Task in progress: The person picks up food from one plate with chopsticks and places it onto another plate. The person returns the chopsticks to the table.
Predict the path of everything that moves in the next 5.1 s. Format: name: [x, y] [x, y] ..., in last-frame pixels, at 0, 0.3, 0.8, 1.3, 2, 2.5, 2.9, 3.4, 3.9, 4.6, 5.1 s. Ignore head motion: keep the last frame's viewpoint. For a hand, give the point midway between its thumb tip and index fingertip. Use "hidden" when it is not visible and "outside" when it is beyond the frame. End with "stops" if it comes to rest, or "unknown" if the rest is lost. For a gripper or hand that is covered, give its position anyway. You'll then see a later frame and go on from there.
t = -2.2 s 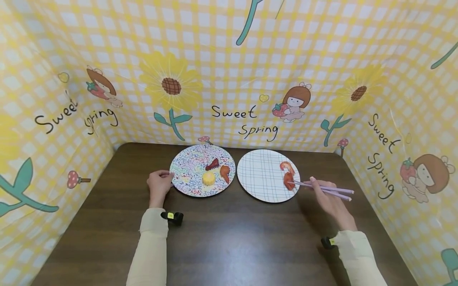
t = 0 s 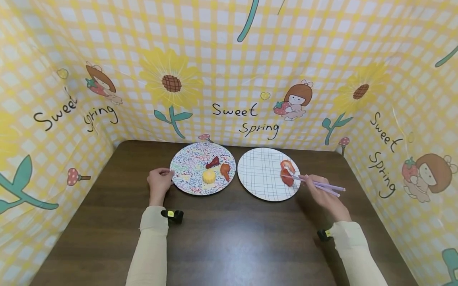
pair of purple chopsticks: [316, 183] [315, 184] [314, 185] [308, 184] [303, 183] [302, 185] [303, 185] [307, 181] [299, 184] [294, 187] [291, 188]
brown chicken wing: [287, 178] [284, 176] [283, 177] [282, 176] [282, 175] [283, 173] [282, 175] [276, 179] [275, 181] [274, 179] [274, 177]
right hand: [293, 177] [292, 179] [290, 182] [287, 180] [286, 181] [285, 182] [283, 179] [285, 180] [278, 182] [277, 187] [273, 183]

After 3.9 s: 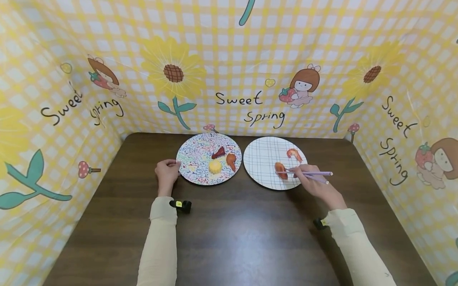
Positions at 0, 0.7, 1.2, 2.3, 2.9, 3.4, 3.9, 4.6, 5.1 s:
pair of purple chopsticks: [306, 174] [300, 177] [298, 178] [309, 172] [304, 174] [310, 167] [298, 166] [306, 159] [305, 159]
brown chicken wing: [281, 171] [280, 169] [281, 167] [280, 168] [282, 158] [278, 160] [277, 159] [284, 155] [289, 154]
right hand: [284, 173] [283, 177] [279, 174] [285, 168] [285, 172] [288, 163] [279, 165] [285, 158] [288, 159]

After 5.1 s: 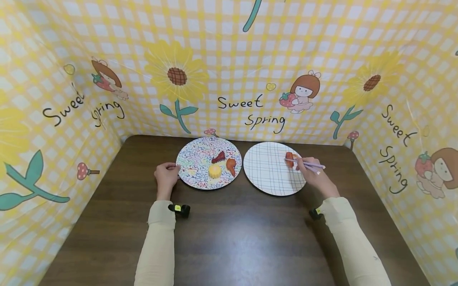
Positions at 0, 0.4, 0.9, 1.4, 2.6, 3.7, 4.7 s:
pair of purple chopsticks: [306, 164] [305, 168] [300, 172] [293, 178] [272, 178] [235, 184] [227, 182]
brown chicken wing: [289, 160] [286, 161] [285, 163] [276, 160] [252, 157] [212, 168] [211, 172]
right hand: [288, 164] [285, 167] [283, 170] [275, 165] [252, 167] [214, 176] [210, 178]

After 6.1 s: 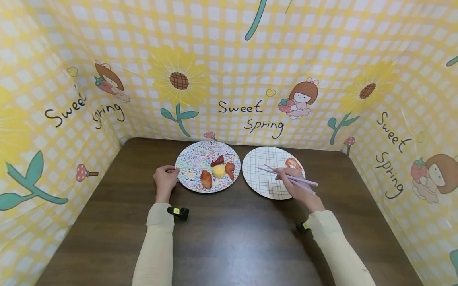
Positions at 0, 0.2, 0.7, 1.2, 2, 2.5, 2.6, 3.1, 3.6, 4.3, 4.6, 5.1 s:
pair of purple chopsticks: [289, 177] [299, 177] [318, 176] [319, 173] [315, 176] [315, 171] [314, 170] [310, 172] [301, 178] [293, 185] [290, 183] [290, 179]
orange and white shrimp: [293, 162] [293, 162] [293, 162] [293, 162] [289, 164] [287, 167] [287, 167] [285, 166] [279, 168] [270, 173] stops
right hand: [268, 173] [279, 173] [295, 168] [298, 165] [294, 170] [293, 164] [293, 165] [289, 168] [281, 177] [273, 184] [272, 182] [271, 179]

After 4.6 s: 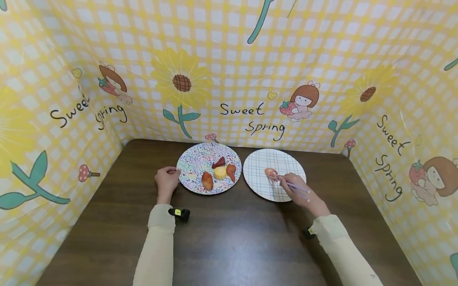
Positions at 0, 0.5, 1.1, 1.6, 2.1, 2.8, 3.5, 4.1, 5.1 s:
pair of purple chopsticks: [291, 185] [291, 180] [288, 183] [288, 180] [292, 176] [291, 178] [288, 183] [284, 185] [268, 181]
orange and white shrimp: [272, 173] [272, 172] [273, 172] [274, 171] [274, 170] [273, 165] [268, 160] [263, 159] [245, 153]
right hand: [273, 184] [272, 180] [270, 178] [274, 178] [275, 175] [276, 176] [270, 174] [265, 174] [248, 169]

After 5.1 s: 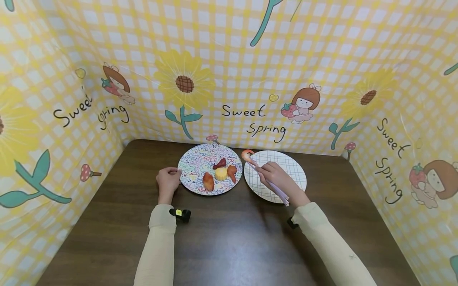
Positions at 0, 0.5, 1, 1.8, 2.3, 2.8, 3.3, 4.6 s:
pair of purple chopsticks: [269, 182] [260, 177] [250, 173] [232, 179] [227, 178] [228, 178] [249, 175] [321, 180]
orange and white shrimp: [247, 154] [237, 150] [227, 148] [211, 159] [206, 161] stops
right hand: [249, 170] [239, 165] [230, 163] [214, 170] [208, 171] [209, 175] [225, 163] [316, 183]

